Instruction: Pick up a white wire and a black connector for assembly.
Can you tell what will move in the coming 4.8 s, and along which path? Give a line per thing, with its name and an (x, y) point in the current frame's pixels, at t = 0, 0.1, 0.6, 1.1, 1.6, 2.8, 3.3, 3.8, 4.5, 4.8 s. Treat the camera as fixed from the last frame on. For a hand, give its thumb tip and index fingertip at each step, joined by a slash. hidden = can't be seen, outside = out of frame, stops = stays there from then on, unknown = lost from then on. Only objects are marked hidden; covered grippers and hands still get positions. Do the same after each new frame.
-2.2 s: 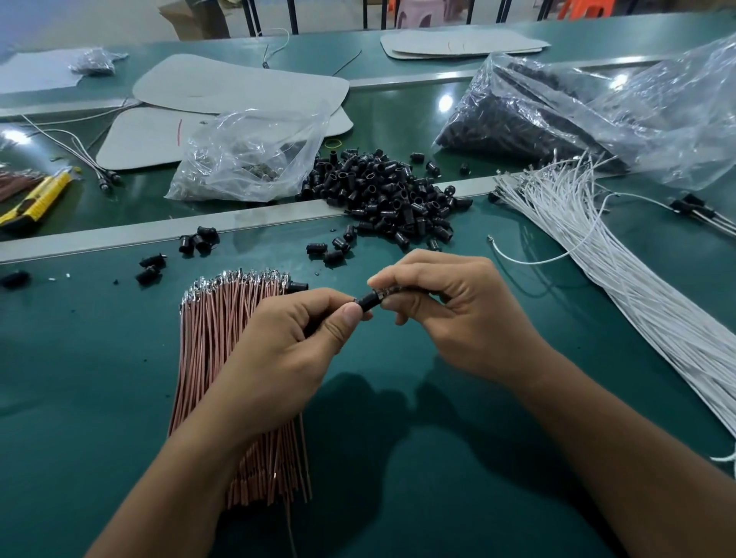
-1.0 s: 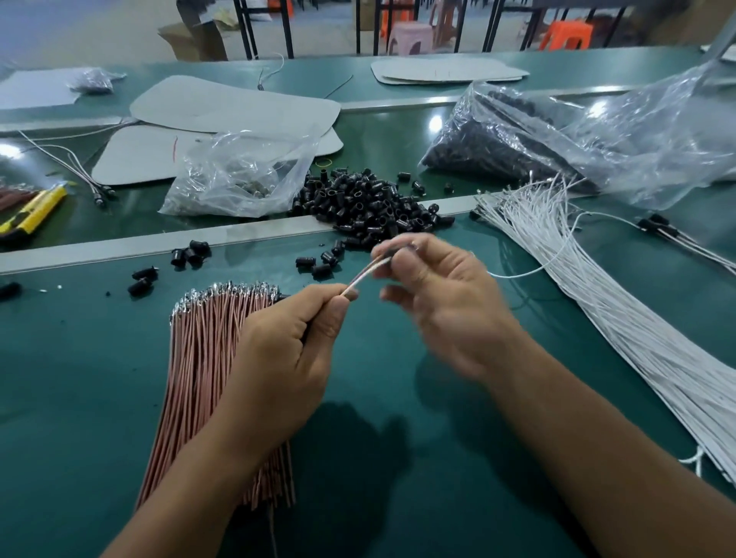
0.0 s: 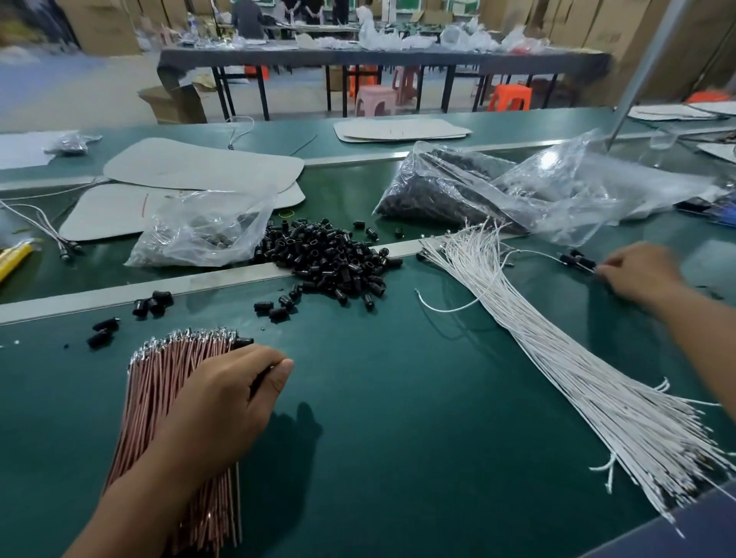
white wire: hidden hidden (482, 248) (424, 221) (315, 291) (446, 339) (417, 337) (450, 367) (462, 376) (465, 379)
black connector: (262, 307) (262, 307) (262, 307) (262, 307) (262, 307) (262, 307) (262, 307) (262, 307) (262, 307) (259, 322)
left hand: (291, 365)/(288, 375) (292, 362)/(288, 373) (295, 370)/(292, 384) (293, 356)/(302, 318) (188, 304)/(230, 309) (281, 367)/(268, 302) (273, 365)/(276, 357) (283, 372)/(283, 368) (268, 328)/(271, 309) (276, 312)/(284, 304)
right hand: (602, 267)/(605, 268) (593, 258)/(596, 253) (477, 252)/(476, 249) (468, 108)/(443, 127) (420, 250)/(406, 255) (481, 237)/(474, 232) (438, 268)/(450, 243) (300, 357)/(303, 363) (321, 327)/(315, 331) (327, 317)/(329, 331)

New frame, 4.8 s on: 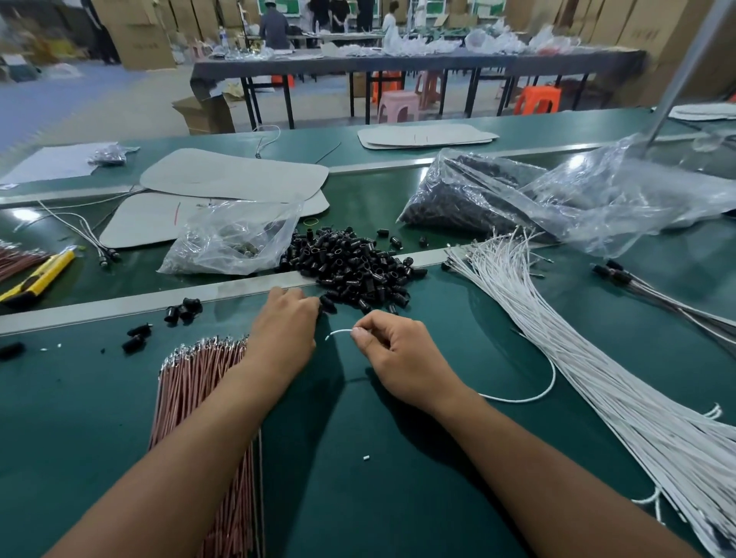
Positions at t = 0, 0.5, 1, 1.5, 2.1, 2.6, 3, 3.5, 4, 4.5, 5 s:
white wire: (497, 399) (485, 399) (472, 400) (475, 400) (477, 400) (476, 402) (477, 404) stops
black connector: (284, 334) (279, 363) (292, 356) (305, 349) (308, 355) (309, 355) (310, 354) (294, 358) (299, 363) (301, 350) (310, 360)
left hand: (303, 322)/(311, 314) (308, 364)/(312, 336) (303, 363)/(311, 344) (307, 366)/(310, 345) (302, 362)/(314, 353) (315, 373)/(314, 351) (314, 368)/(312, 347) (286, 349)/(307, 353) (304, 356)/(307, 367) (298, 360)/(300, 333) (316, 373)/(311, 343)
right hand: (354, 330)/(356, 344) (347, 330)/(345, 347) (335, 343)/(330, 354) (337, 341)/(334, 351) (327, 354)/(327, 356) (331, 352)/(336, 366) (331, 351)/(338, 366) (342, 332)/(342, 343) (326, 359)/(329, 363) (331, 346)/(330, 354) (329, 355)/(329, 358)

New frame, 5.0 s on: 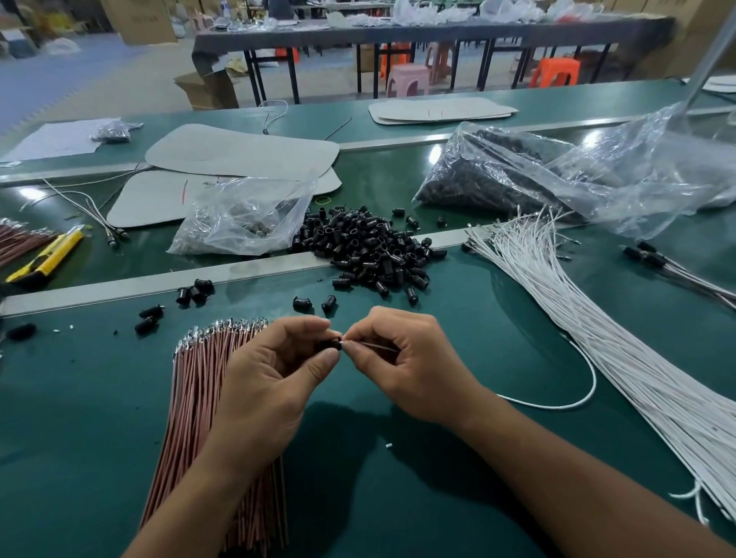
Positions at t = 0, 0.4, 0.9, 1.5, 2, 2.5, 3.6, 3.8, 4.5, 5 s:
white wire: (508, 399) (522, 406) (536, 411) (545, 414) (529, 412) (505, 409) (517, 410) (338, 337) (318, 363) (181, 426)
black connector: (330, 345) (330, 343) (335, 343) (334, 346) (335, 347) (330, 352) (340, 351) (354, 337) (339, 353) (295, 334)
left hand: (337, 359)/(331, 328) (337, 357)/(329, 342) (331, 354)/(333, 332) (325, 353)/(333, 334) (333, 358)/(335, 337) (331, 363)/(326, 336) (326, 360)/(335, 342) (295, 341)/(300, 315) (335, 368)/(337, 323) (295, 344)/(304, 325)
right hand: (350, 340)/(350, 343) (354, 337)/(350, 336) (352, 339)/(352, 343) (353, 340)/(357, 347) (351, 342)/(356, 354) (344, 352)/(349, 360) (347, 352)/(345, 345) (361, 339)/(357, 335) (342, 351)/(342, 343) (355, 358)/(354, 329)

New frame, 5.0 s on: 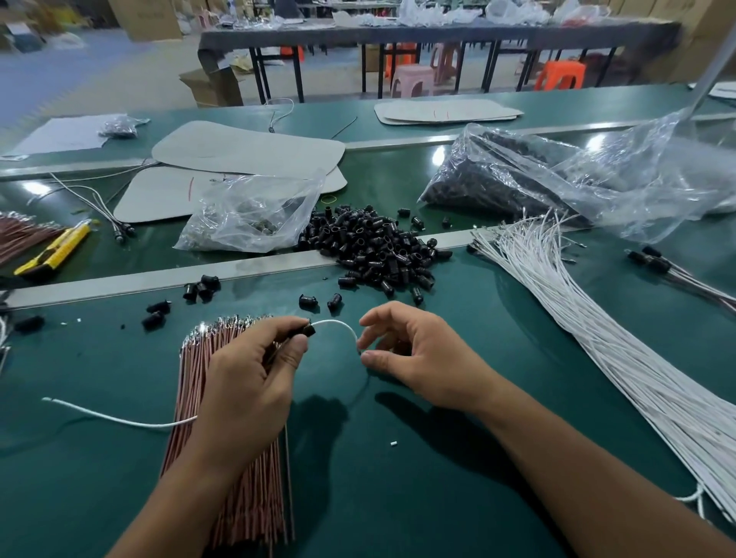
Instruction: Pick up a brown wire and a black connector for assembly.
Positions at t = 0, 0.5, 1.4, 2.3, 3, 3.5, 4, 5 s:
white wire: (190, 420) (192, 415) (174, 364) (178, 355) (176, 352) (174, 358) (143, 350) (157, 349)
black connector: (302, 331) (301, 334) (327, 355) (320, 357) (319, 362) (316, 361) (257, 316) (284, 317)
brown wire: hidden hidden hidden hidden hidden hidden (283, 435) (388, 279)
left hand: (302, 341)/(312, 322) (302, 341)/(312, 326) (336, 366)/(343, 353) (337, 362)/(341, 350) (334, 360)/(341, 357) (337, 359)/(343, 350) (262, 324)/(272, 294) (286, 335)/(293, 310)
right hand: (361, 356)/(360, 328) (373, 341)/(365, 341) (344, 353)/(338, 345) (348, 347)/(347, 351) (342, 349)/(341, 348) (343, 348)/(345, 351) (313, 425)/(289, 410) (404, 280)/(388, 277)

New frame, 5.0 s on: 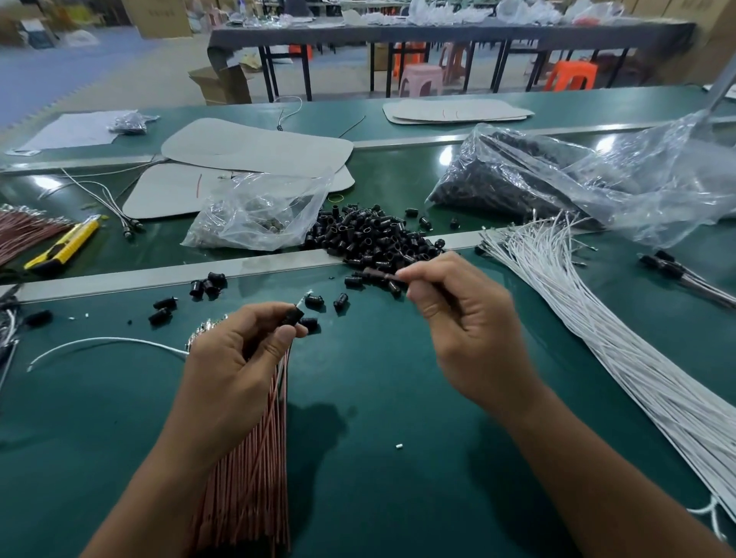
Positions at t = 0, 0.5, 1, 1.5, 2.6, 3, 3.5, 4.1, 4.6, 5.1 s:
white wire: (163, 346) (192, 346) (194, 345) (196, 344) (205, 341) (206, 340) (210, 340) (216, 338) (219, 337) (221, 335)
black connector: (291, 316) (324, 339) (328, 345) (328, 346) (335, 351) (338, 353) (341, 352) (344, 355) stops
brown wire: (397, 280) (409, 325) (400, 332) (409, 339) (404, 345) (410, 345) (410, 346) (412, 346) (413, 350) (420, 349)
left hand: (293, 335)/(300, 310) (319, 352)/(332, 326) (323, 358)/(340, 334) (323, 360)/(336, 341) (327, 361)/(343, 341) (332, 364)/(347, 341) (333, 363)/(349, 339) (336, 364)/(352, 345) (342, 369)/(359, 351) (345, 371)/(355, 351)
right hand: (413, 281)/(397, 278) (371, 323)/(373, 324) (366, 332)/(366, 331) (361, 345)/(362, 350) (360, 356)/(368, 364) (364, 356)/(374, 361) (360, 355)/(366, 357) (362, 355)/(369, 363) (367, 360)/(375, 369) (363, 354)/(366, 361)

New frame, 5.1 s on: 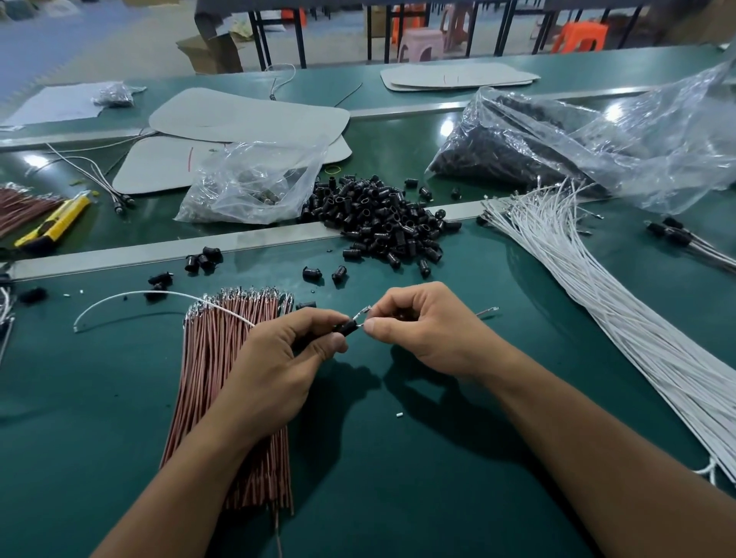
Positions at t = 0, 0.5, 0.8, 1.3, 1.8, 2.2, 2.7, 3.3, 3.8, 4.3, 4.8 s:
white wire: (216, 306) (222, 307) (221, 307) (222, 305) (233, 302) (251, 316) (238, 328) (203, 318) (208, 317) (194, 320) (195, 324)
black connector: (345, 328) (351, 334) (352, 333) (349, 330) (354, 336) (386, 299) (383, 306) (344, 325) (345, 330) (326, 331) hidden
brown wire: (420, 319) (421, 321) (417, 320) (424, 320) (411, 326) (348, 309) (304, 328) (235, 378) (222, 388) (230, 389) (238, 388)
left hand: (344, 341)/(353, 321) (345, 346)/(361, 331) (343, 342)/(360, 324) (343, 340)/(356, 318) (349, 351)/(357, 304) (300, 328)/(309, 312) (267, 339)/(263, 310) (336, 334)/(341, 311) (345, 337)/(347, 324) (338, 329)/(343, 331) (337, 316)/(339, 334)
right hand: (362, 325)/(365, 331) (362, 328)/(369, 336) (366, 332)/(379, 343) (374, 325)/(361, 295) (357, 339)/(356, 329) (389, 302)/(393, 299) (387, 308)/(384, 301) (362, 321)/(353, 309) (356, 329)/(349, 327) (345, 318)/(340, 307) (272, 179)/(271, 186)

